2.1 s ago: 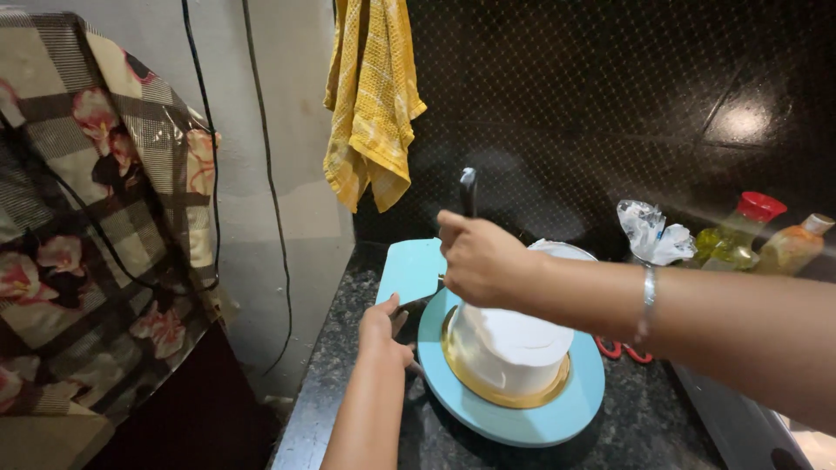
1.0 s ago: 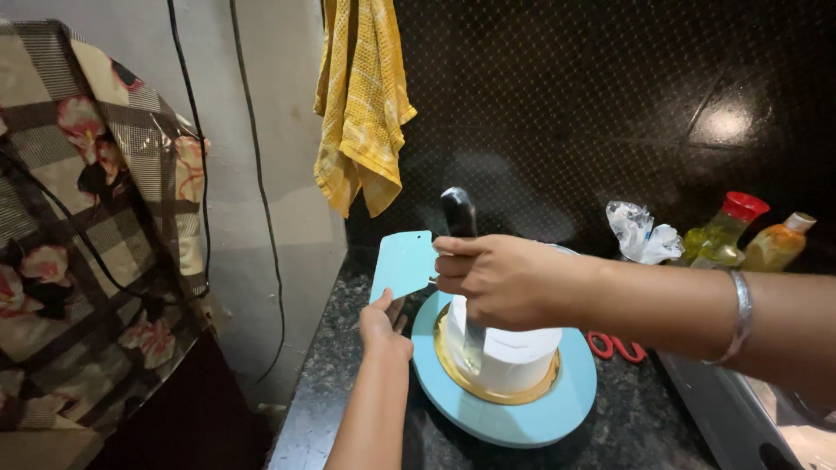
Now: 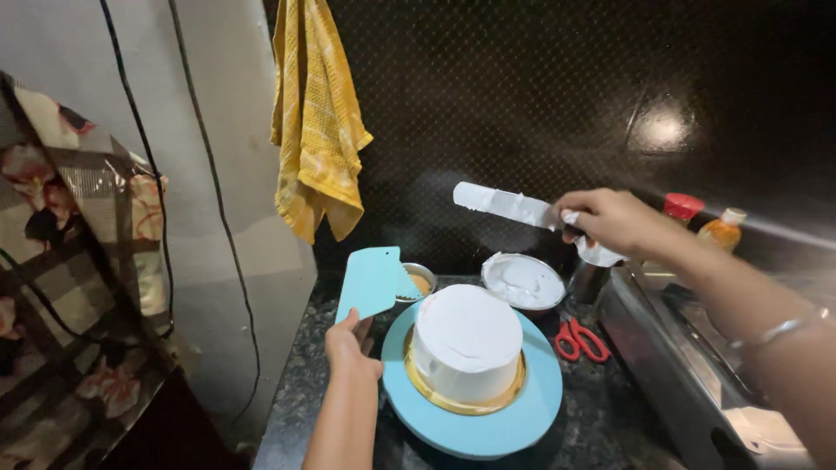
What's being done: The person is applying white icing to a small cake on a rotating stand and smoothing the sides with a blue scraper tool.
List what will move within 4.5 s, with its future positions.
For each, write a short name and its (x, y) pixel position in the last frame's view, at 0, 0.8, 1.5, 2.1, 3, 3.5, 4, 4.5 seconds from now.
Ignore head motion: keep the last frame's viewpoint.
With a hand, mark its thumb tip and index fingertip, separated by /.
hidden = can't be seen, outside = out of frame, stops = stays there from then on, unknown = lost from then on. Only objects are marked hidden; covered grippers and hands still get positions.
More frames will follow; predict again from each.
icing spatula with black handle: (538, 214) (559, 246) (541, 240) (530, 246) (513, 268) (514, 276) stops
light blue rectangular scraper: (370, 282) (335, 266) (340, 265) (357, 244) (416, 214) (433, 215) (489, 248) (514, 301)
left hand: (354, 310)/(360, 307) (327, 298)/(331, 293) (330, 296)/(333, 291) (342, 274)/(348, 271) (393, 242)/(398, 245) (408, 239)/(414, 243) (434, 261)/(439, 272) (465, 302)/(471, 309)
right hand: (564, 220)/(554, 219) (571, 247)/(557, 249) (537, 255)/(533, 254) (538, 276)/(537, 258) (524, 287)/(519, 267) (513, 202)/(503, 204) (531, 245)/(522, 236) (562, 306)/(550, 291)

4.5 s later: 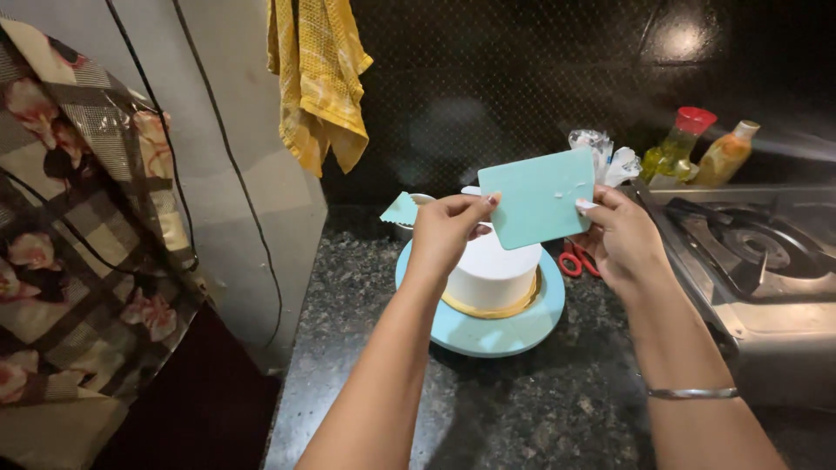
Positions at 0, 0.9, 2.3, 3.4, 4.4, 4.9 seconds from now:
light blue rectangular scraper: (538, 198) (599, 244) (565, 251) (551, 260) (549, 265) (549, 266)
white iced cake on gold board: (494, 265) (487, 251) (479, 250) (484, 257) (494, 255) (496, 253)
left hand: (493, 197)/(497, 206) (398, 235)/(413, 244) (393, 270)/(410, 294) (411, 286)/(428, 316) (420, 291)/(424, 311) (422, 286)/(426, 308)
right hand: (584, 202)/(572, 190) (631, 258)/(626, 254) (572, 284)/(592, 262) (553, 292)/(571, 273) (543, 299)/(566, 278) (541, 300)/(564, 280)

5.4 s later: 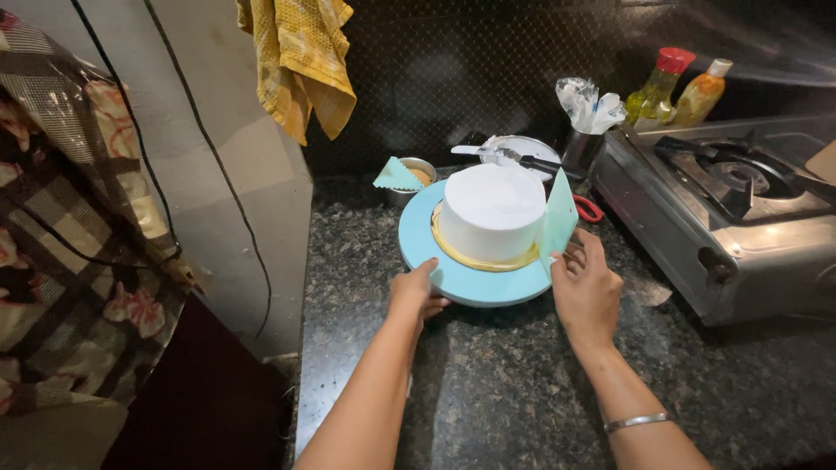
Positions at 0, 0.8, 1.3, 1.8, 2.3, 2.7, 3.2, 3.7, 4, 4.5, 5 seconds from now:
light blue rectangular scraper: (559, 221) (552, 219) (548, 220) (548, 221) (552, 220) (553, 220) (554, 217) (555, 217) (550, 217) (544, 216) (542, 216)
left hand: (431, 258)/(431, 281) (447, 270)/(445, 283) (422, 255)/(434, 276) (454, 272)/(447, 282) (467, 280)/(459, 287) (464, 281)/(455, 289) (471, 286)/(465, 291) (483, 289)/(472, 296) (452, 272)/(445, 283) (448, 274)/(444, 282) (431, 263)/(431, 272)
right hand: (554, 253)/(574, 230) (547, 252)/(567, 229) (543, 254)/(563, 230) (543, 258)/(564, 231) (544, 257)/(567, 232) (546, 255)/(567, 232) (543, 255)/(566, 231) (543, 255)/(565, 232) (540, 255)/(564, 233) (537, 255)/(559, 228) (537, 253)/(557, 226)

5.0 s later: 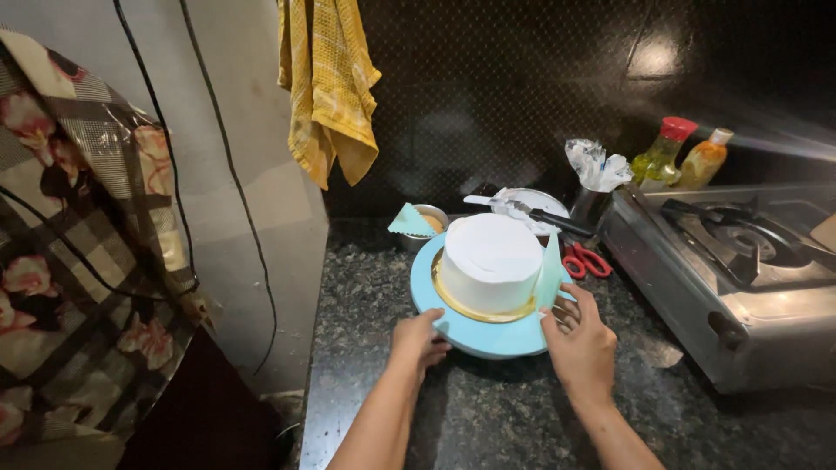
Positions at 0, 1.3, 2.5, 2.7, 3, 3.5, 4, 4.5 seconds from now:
left hand: (438, 310)/(438, 319) (458, 310)/(458, 323) (481, 322)/(482, 340) (451, 309)/(462, 329) (487, 326)/(492, 343) (481, 334)/(482, 345) (494, 342)/(499, 347) (496, 341)/(496, 349)

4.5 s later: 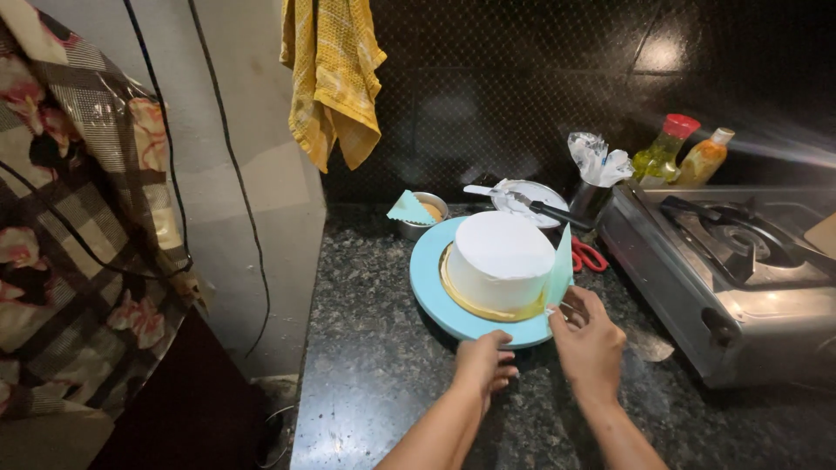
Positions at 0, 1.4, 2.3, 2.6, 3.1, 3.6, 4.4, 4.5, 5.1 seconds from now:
light blue rectangular scraper: (560, 269) (658, 185) outside outside (620, 66) (607, 174) (567, 145) (564, 141) (525, 122)
left hand: (501, 332)/(500, 340) (552, 202)/(545, 212) outside outside (581, 65)/(531, 47) (625, 108)/(588, 118) (519, 104)/(512, 138) (516, 103)/(509, 134) (485, 89)/(474, 113)
right hand: (553, 307)/(571, 289) (664, 222)/(682, 205) outside outside (678, 79)/(675, 50) (648, 142)/(614, 117) (593, 194)/(584, 169) (589, 188)/(578, 159) (585, 123)/(566, 94)

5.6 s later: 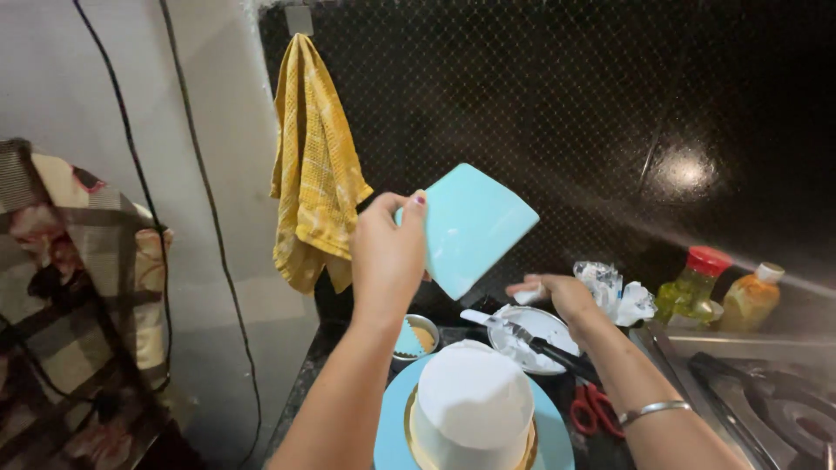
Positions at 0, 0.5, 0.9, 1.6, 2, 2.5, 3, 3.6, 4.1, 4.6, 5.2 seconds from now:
light blue rectangular scraper: (469, 228) (488, 262) (493, 263) (488, 274) (484, 276) (475, 283) (448, 293) (445, 297) (447, 306) (451, 307) (496, 347)
left hand: (418, 194)/(419, 214) (450, 231)/(449, 248) (454, 234)/(453, 249) (451, 243)/(450, 259) (448, 247)/(447, 261) (440, 255)/(440, 270) (411, 267)/(406, 275) (405, 271)/(401, 285) (411, 279)/(406, 292) (413, 279)/(408, 292) (476, 304)/(466, 302)
right hand: (537, 282)/(514, 289) (558, 307)/(559, 309) (555, 321)/(572, 325) (570, 319)/(559, 336) (559, 337)/(574, 345) (570, 314)/(570, 314) (561, 304)/(551, 301) (564, 325)/(534, 341) (575, 321)/(553, 320) (575, 342)/(575, 340) (544, 267)/(525, 248)

